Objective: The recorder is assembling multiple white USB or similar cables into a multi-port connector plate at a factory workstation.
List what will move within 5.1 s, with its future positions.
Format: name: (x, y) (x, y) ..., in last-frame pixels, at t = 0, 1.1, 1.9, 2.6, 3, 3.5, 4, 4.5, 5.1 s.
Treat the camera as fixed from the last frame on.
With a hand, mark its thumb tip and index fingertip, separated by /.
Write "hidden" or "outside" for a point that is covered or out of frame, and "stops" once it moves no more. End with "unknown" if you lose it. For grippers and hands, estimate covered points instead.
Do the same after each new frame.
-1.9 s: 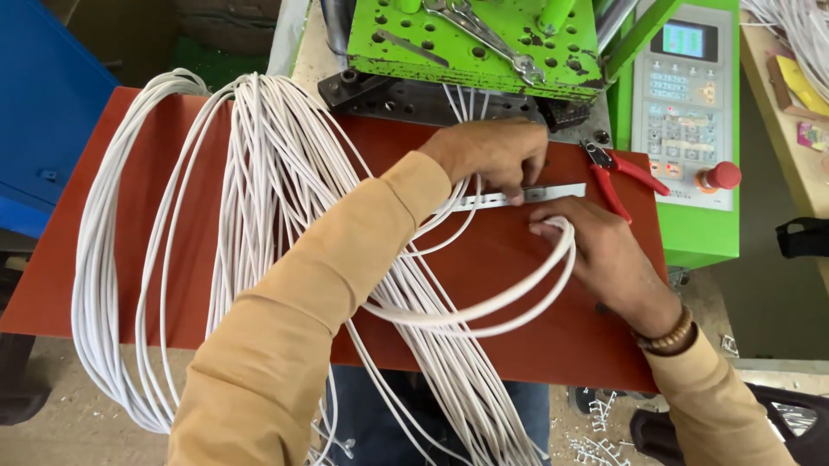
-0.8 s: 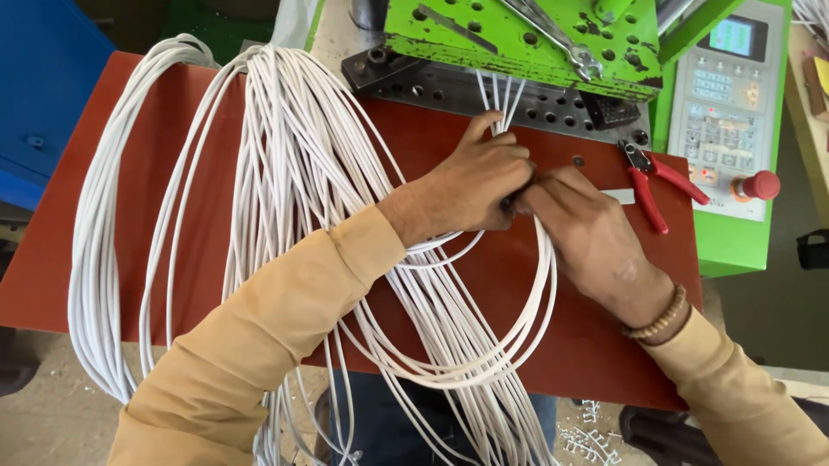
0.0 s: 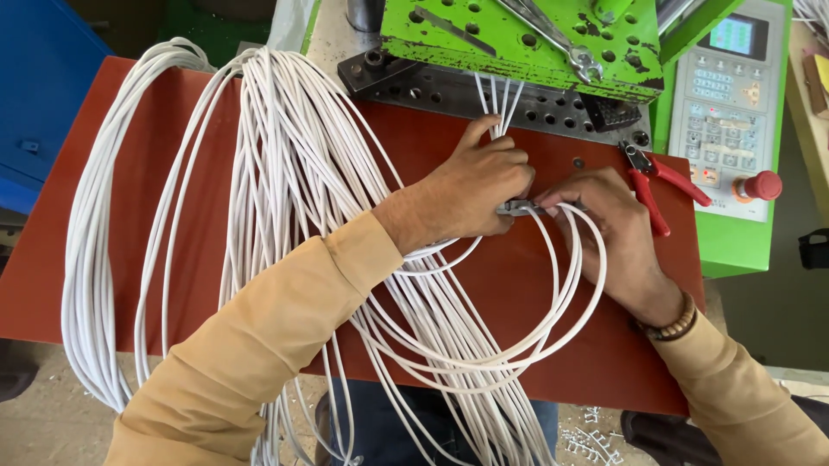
grey metal connector bar: (534, 207) (546, 205) (545, 202) (549, 201) (547, 199) (552, 201) (556, 204) (553, 208) (551, 211)
bunch of four white cables: (499, 365) (494, 361) (488, 360) (490, 357) (491, 354) (491, 359) (491, 370) (484, 378) (484, 379)
bunch of four white cables: (440, 252) (434, 252) (431, 251) (426, 254) (427, 253) (425, 256) (433, 264) stops
left hand: (497, 226)/(502, 201) (496, 228)/(505, 201) (495, 225)/(507, 201) (494, 228)/(504, 201) (495, 224)/(505, 201) (499, 229)/(511, 198) (524, 235)/(527, 200) (508, 231)/(517, 199) (509, 228)/(519, 199)
right hand: (551, 220)/(550, 201) (582, 214)/(578, 194) (594, 215)/(572, 190) (601, 204)/(588, 189) (593, 207)/(586, 185) (607, 213)/(589, 191) (597, 215)/(587, 194) (593, 227)/(583, 198) (578, 229)/(580, 204)

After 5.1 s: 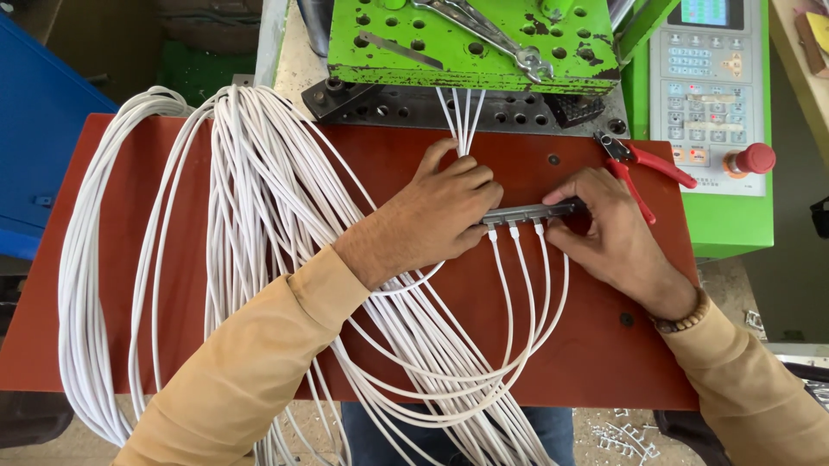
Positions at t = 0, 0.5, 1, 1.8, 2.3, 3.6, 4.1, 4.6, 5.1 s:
right hand: (555, 229)/(553, 203) (558, 231)/(550, 201) (562, 224)/(553, 203) (561, 224)/(552, 203) (560, 223)/(551, 202) (560, 226)/(551, 204) (560, 228)/(551, 206) (555, 230)/(550, 204) (486, 153)/(509, 74)

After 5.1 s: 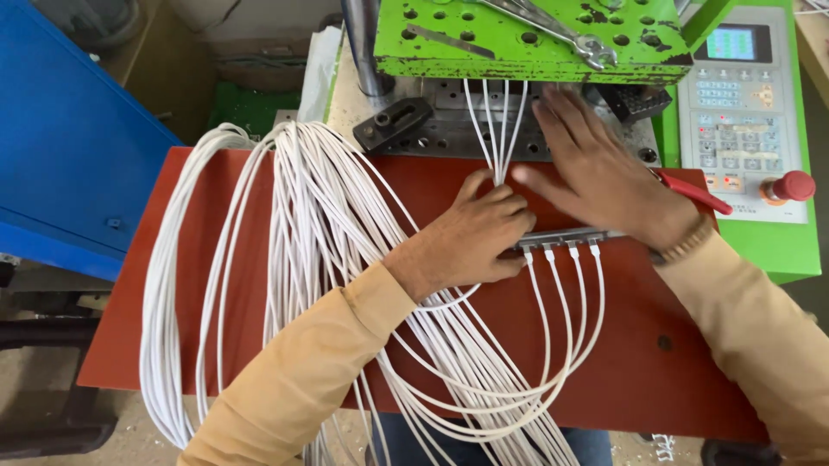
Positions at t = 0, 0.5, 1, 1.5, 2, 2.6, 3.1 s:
bunch of four white cables: (447, 300) (449, 305) (449, 299) (470, 292) (455, 282) (242, 455) outside
grey metal connector bar: hidden hidden (498, 50) (497, 76) (492, 124) (486, 190) (494, 200)
left hand: (518, 266)/(517, 233) (513, 273)/(521, 237) (518, 258)/(530, 227) (511, 184)/(472, 154) (505, 166)/(513, 188) outside outside
right hand: (522, 174)/(545, 100) (499, 58)/(502, 56) (730, 230)/(754, 211) (535, 58)/(537, 54) (537, 37)/(536, 11) (533, 190)/(551, 168) (631, 261)/(583, 221)

